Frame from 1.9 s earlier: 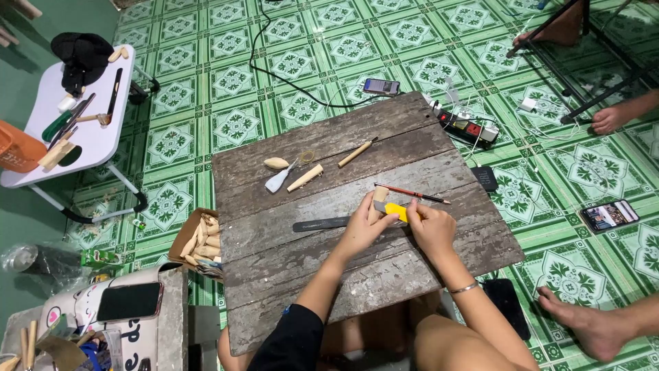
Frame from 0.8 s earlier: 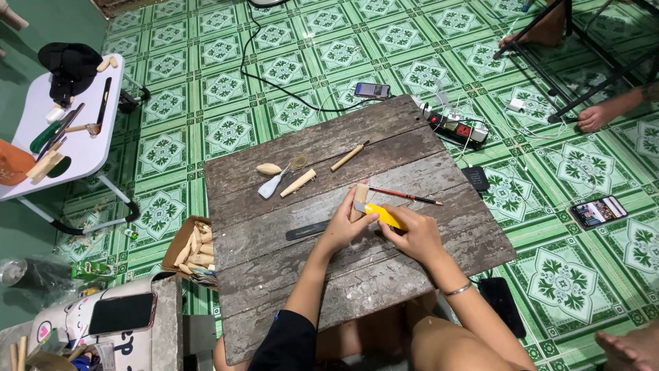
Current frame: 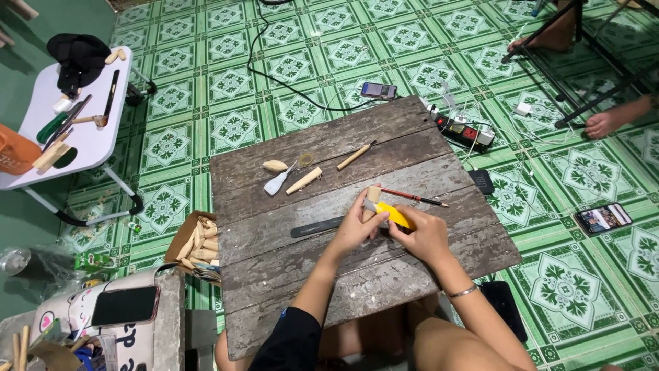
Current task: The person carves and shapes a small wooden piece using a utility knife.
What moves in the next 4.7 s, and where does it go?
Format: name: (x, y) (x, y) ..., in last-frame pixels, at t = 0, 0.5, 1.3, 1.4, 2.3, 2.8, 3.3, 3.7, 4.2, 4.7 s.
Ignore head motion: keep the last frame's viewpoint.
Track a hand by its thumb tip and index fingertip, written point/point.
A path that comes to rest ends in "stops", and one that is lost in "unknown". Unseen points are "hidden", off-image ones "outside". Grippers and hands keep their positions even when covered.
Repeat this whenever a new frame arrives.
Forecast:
yellow utility knife: (392, 213) (393, 212) (389, 216) (391, 219) (375, 221) (360, 195) (342, 173) (348, 184) stops
small wooden carving piece: (371, 201) (372, 201) (371, 201) (373, 204) (359, 207) (338, 186) (329, 188) (331, 178) stops
left hand: (387, 213)/(374, 184) (388, 213)/(375, 187) (386, 217)/(371, 187) (385, 222)/(378, 193) (371, 223)/(369, 194) (353, 198)/(346, 181) (315, 175)/(330, 179) (346, 193)/(335, 165) (348, 188)/(328, 169) (344, 189)/(328, 171)
right hand: (390, 224)/(396, 210) (391, 222)/(399, 207) (396, 230)/(396, 214) (401, 232)/(400, 216) (375, 237)/(381, 217) (369, 198)/(371, 200) (349, 167)/(351, 174) (354, 174)/(359, 182) (356, 172)/(366, 184) (355, 172)/(362, 186)

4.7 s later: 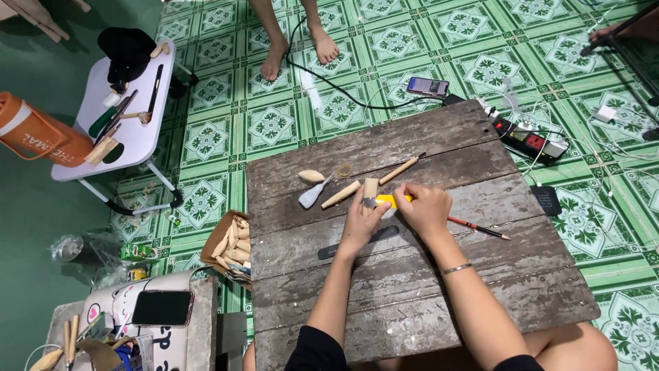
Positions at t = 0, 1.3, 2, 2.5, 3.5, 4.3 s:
left hand: (389, 207)/(371, 183) (396, 207)/(377, 193) (393, 202)/(378, 196) (396, 204)/(385, 203) (395, 204)/(383, 199) (393, 209)/(379, 204)

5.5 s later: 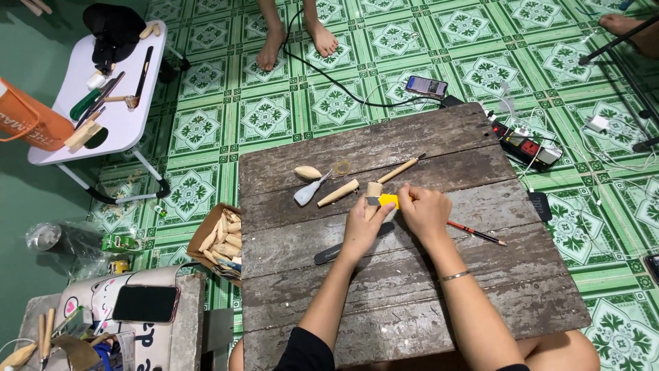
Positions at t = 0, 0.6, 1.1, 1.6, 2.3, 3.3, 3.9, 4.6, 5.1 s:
left hand: (395, 204)/(383, 200) (391, 196)/(381, 200) (386, 200)/(375, 201) (383, 197)/(377, 197) (386, 195)/(375, 189) (385, 195)/(370, 186) (385, 197)/(372, 188) (388, 197)/(378, 193) (389, 196)/(381, 194)
right hand: (404, 185)/(409, 206) (401, 184)/(403, 207) (398, 185)/(400, 208) (396, 181)/(397, 202) (398, 183)/(400, 201) (396, 182)/(399, 204) (395, 182)/(397, 200) (390, 183)/(395, 200) (390, 182)/(399, 204)

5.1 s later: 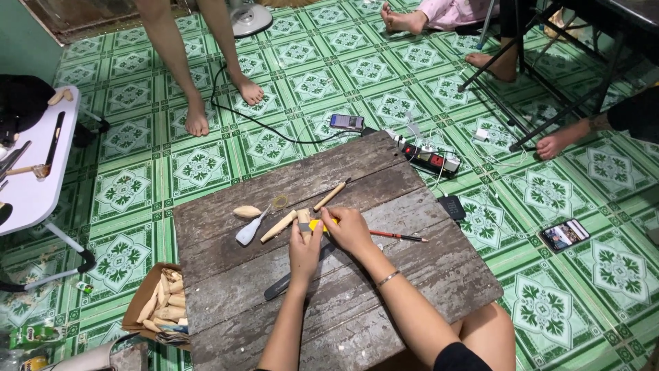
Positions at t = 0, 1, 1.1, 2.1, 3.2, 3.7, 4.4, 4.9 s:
left hand: (322, 223)/(315, 222) (327, 225)/(320, 237) (326, 226)/(318, 239) (330, 233)/(319, 225) (328, 235)/(316, 231) (332, 233)/(321, 232) (326, 224)/(303, 216) (326, 228)/(313, 231)

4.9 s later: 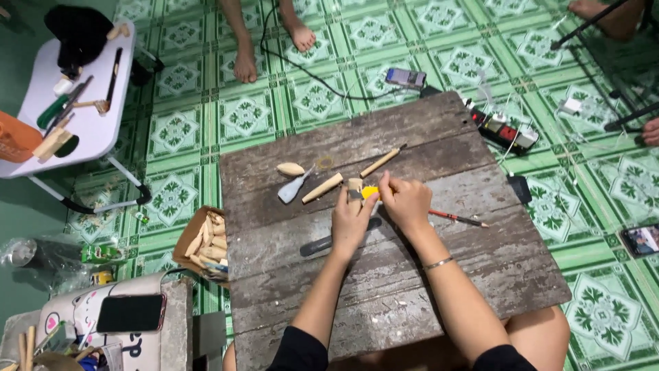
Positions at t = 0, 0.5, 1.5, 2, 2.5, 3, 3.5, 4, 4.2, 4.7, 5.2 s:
left hand: (378, 194)/(362, 195) (373, 196)/(355, 192) (341, 190)/(354, 179) (380, 210)/(351, 177) (374, 199)/(351, 176) (374, 203)/(351, 177) (376, 205)/(352, 177) (375, 197)/(349, 180) (376, 204)/(346, 179) (374, 194)/(352, 179) (369, 200)/(341, 176)
right hand: (388, 174)/(392, 199) (377, 178)/(387, 200) (375, 178)/(384, 198) (379, 189)/(389, 204) (384, 181)/(390, 198) (381, 181)/(389, 199) (380, 185)/(389, 201) (379, 181)/(386, 201) (376, 187)/(385, 203) (380, 179)/(387, 198) (381, 178)/(388, 195)

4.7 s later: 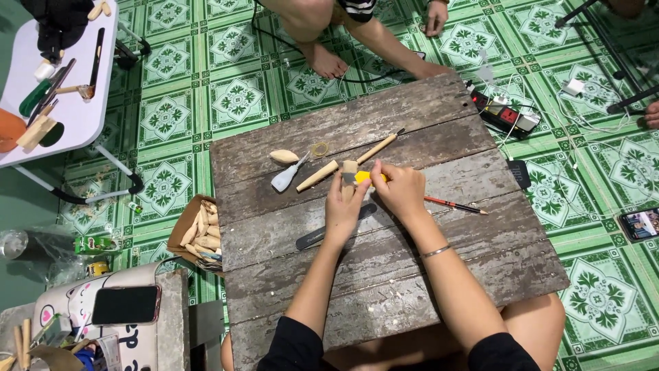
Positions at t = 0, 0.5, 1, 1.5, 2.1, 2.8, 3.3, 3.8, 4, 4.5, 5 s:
yellow utility knife: (364, 177) (367, 179) (361, 184) (356, 185) (354, 190) (339, 179) (339, 176) (336, 171) (319, 167) (315, 168) (344, 186)
small wooden carving piece: (349, 176) (344, 175) (347, 174) (344, 174) (345, 182) (325, 168) (325, 167) (323, 161) (308, 156) (298, 170) (327, 183)
left hand: (369, 181)/(348, 165) (364, 187)/(336, 162) (364, 188)/(341, 157) (364, 189)/(336, 153) (360, 197)/(339, 163) (340, 187)/(318, 147) (340, 184)/(318, 146) (339, 179)/(315, 143) (327, 171)/(300, 144) (317, 175)/(294, 149) (350, 191)/(337, 175)
right hand: (376, 165)/(383, 185) (377, 164)/(385, 181) (370, 171)/(379, 187) (366, 173)/(372, 184) (367, 179)/(371, 188) (354, 164)/(357, 180) (354, 162)/(356, 178) (349, 158)/(353, 171) (330, 160)/(331, 165) (324, 157)/(331, 171) (354, 170)/(361, 188)

